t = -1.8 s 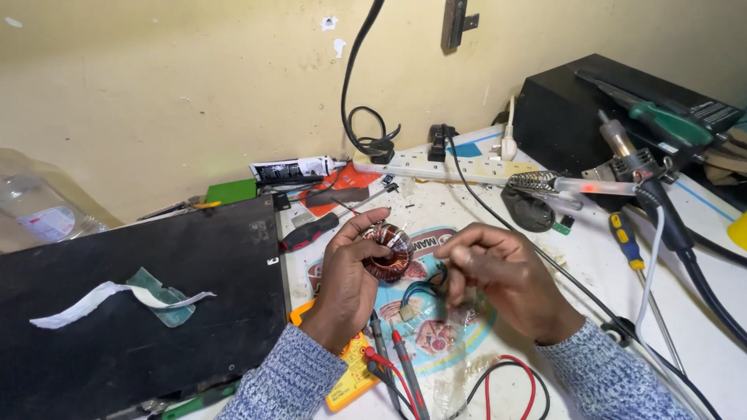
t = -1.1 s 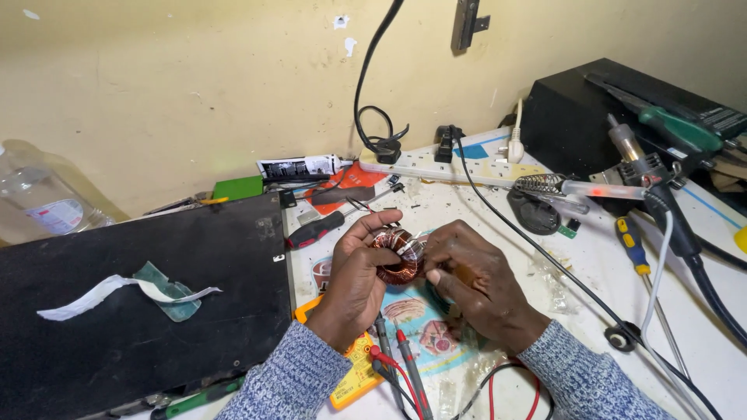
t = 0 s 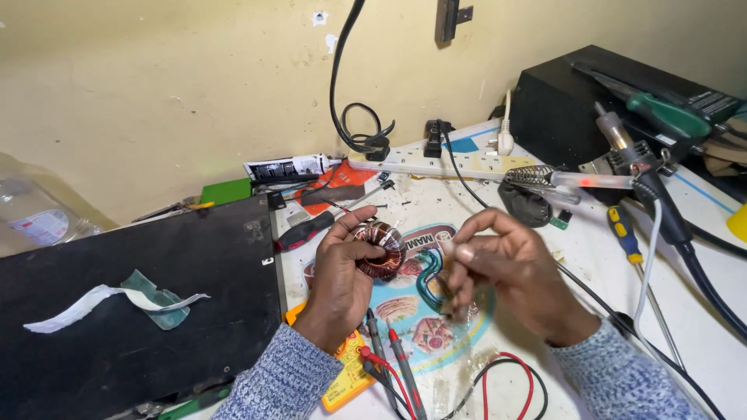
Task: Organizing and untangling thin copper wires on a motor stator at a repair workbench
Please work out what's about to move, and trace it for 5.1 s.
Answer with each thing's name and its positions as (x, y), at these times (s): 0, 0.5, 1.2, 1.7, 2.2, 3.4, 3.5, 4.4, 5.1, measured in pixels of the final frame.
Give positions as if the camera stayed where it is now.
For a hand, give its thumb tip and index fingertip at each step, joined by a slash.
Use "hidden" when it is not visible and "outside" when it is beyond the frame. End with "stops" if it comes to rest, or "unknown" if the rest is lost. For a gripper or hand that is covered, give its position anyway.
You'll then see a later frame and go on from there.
thin copper wire: (446, 249) (410, 252) (446, 252) (435, 259) (427, 264) hidden hidden (417, 258) (425, 271)
left hand: (382, 251)/(372, 209) (386, 267)/(381, 218) (375, 249)/(366, 212) (372, 250)/(364, 210) (378, 256)/(371, 214) (379, 252)/(369, 209) (380, 252)/(370, 209) (391, 268)/(382, 206) (387, 254)/(381, 208)
right hand: (457, 254)/(457, 246) (409, 248)/(409, 229) (475, 267)/(493, 283) (739, 183)/(741, 224) (434, 269)/(433, 265) (708, 197)/(740, 181) (706, 199)/(741, 185) (415, 263)/(418, 241) (432, 281)/(430, 289)

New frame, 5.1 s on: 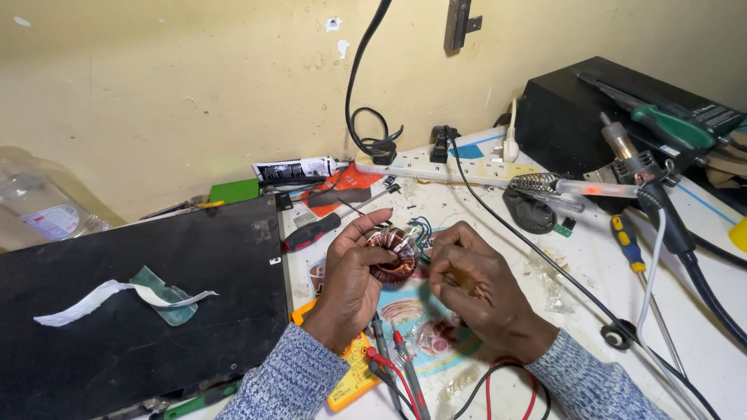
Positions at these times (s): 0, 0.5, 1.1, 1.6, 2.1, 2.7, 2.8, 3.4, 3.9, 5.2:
thin copper wire: (432, 274) hidden hidden (491, 239) (425, 276) (422, 272) (421, 271) (417, 267) (421, 288) hidden
left hand: (394, 257)/(388, 212) (380, 252)/(371, 211) (388, 259)/(378, 211) (388, 272)/(380, 214) (386, 256)/(381, 212) (388, 258)/(379, 209) (386, 259)/(378, 211) (394, 263)/(393, 216) (396, 270)/(397, 218) (379, 254)/(367, 211)

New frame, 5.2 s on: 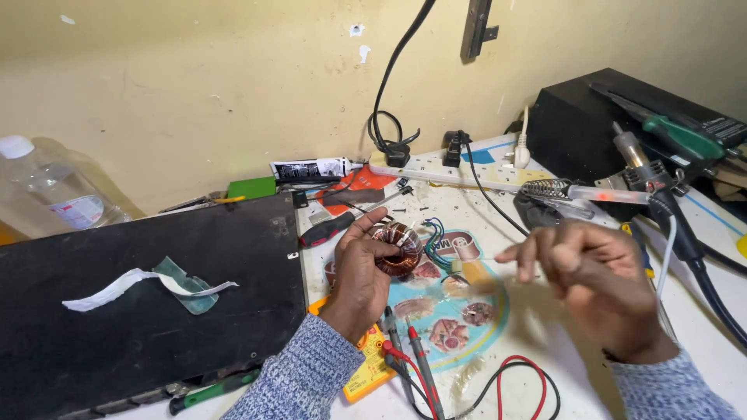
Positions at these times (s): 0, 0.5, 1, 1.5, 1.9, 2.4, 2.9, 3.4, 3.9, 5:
copper-wound toroidal coil: (397, 249) (392, 244) (395, 249) (391, 248) (402, 250) (415, 255) (421, 256) (429, 257) stops
thin copper wire: hidden hidden (581, 355) (438, 254) (425, 267) (437, 261) (451, 253) (474, 218) (462, 248) (460, 245)
left hand: (395, 251)/(383, 210) (399, 250)/(380, 209) (403, 248)/(385, 211) (400, 248)/(383, 213) (407, 254)/(395, 218) (407, 248)/(405, 235) (440, 265)/(445, 274) (408, 241)/(405, 214) (445, 251)/(440, 262) (398, 247)/(433, 256)

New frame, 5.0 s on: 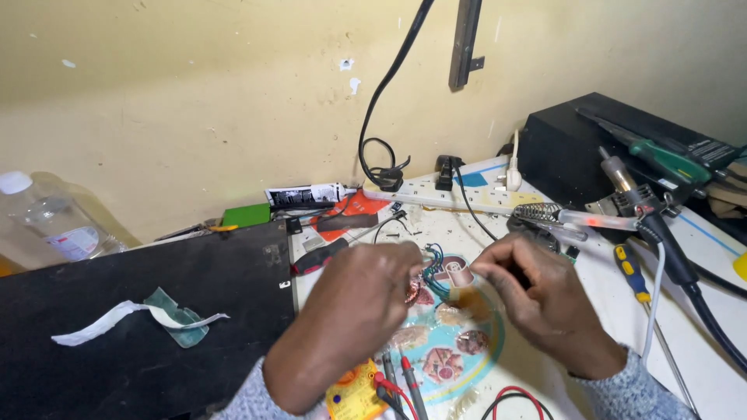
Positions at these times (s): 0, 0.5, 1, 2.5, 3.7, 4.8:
thin copper wire: (448, 270) (460, 236) (448, 290) (515, 242) (464, 250) (479, 255)
white cloth tape strip: (137, 307) (137, 307) (134, 327) (226, 322) stops
left hand: (386, 273)/(422, 280) (345, 236)/(331, 195) (428, 295)/(419, 325) (414, 269)/(416, 284) (413, 259)/(416, 276) (465, 265)/(472, 252)
right hand: (479, 271)/(479, 270) (516, 242)/(520, 250) (467, 284)/(468, 293) (678, 188)/(653, 210) (515, 243)/(509, 253) (483, 268)/(479, 258)

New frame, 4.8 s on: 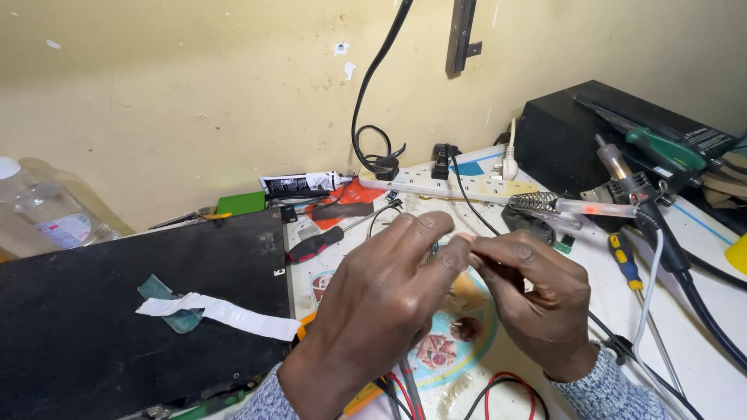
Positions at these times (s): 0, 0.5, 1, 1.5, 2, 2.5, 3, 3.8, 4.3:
thin copper wire: (467, 243) (460, 268) (450, 263) (448, 248) (440, 261) (439, 251) (444, 246) (463, 260) (467, 267)
left hand: (452, 252)/(459, 239) (458, 276)/(468, 277) (450, 266)/(453, 271) (423, 236)/(432, 243) (435, 254)/(444, 259) (426, 243)/(433, 248) (432, 247)/(435, 239) (458, 267)/(463, 281) (462, 287)/(457, 296)
right hand: (472, 256)/(468, 246) (469, 268)/(466, 261) (455, 271)/(450, 257) (460, 264)/(447, 258) (454, 263)/(446, 270) (457, 262)/(447, 248) (460, 259)/(455, 242) (474, 248)/(466, 249) (480, 243)/(478, 249)

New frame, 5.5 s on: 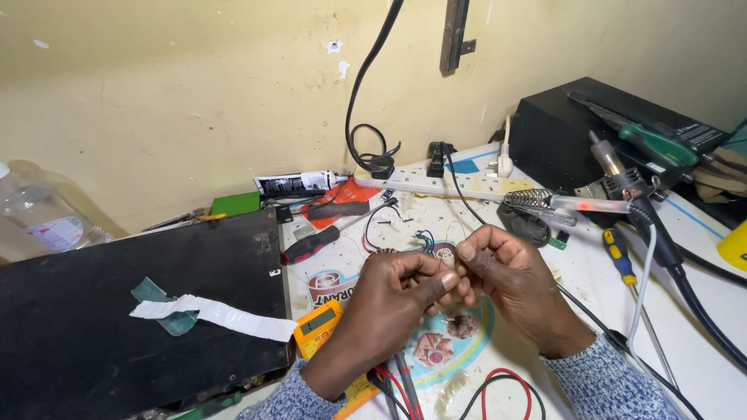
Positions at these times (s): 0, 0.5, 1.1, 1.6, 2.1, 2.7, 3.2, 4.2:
thin copper wire: (459, 264) (432, 255) (438, 254) (436, 249) (434, 253) (426, 259) (435, 259) (435, 271)
left hand: (460, 275)/(464, 289) (435, 263)/(437, 272) (436, 255)/(432, 219) (427, 247)/(435, 245) (427, 244)/(432, 244) (419, 255)/(428, 252) (425, 262)/(437, 252) (414, 276)/(425, 271)
right hand: (461, 248)/(460, 262) (441, 259)/(436, 256) (436, 264)/(437, 273) (439, 265)/(446, 243) (444, 260)/(430, 253) (443, 268)/(437, 255) (443, 271)/(441, 256) (444, 275)/(462, 269)

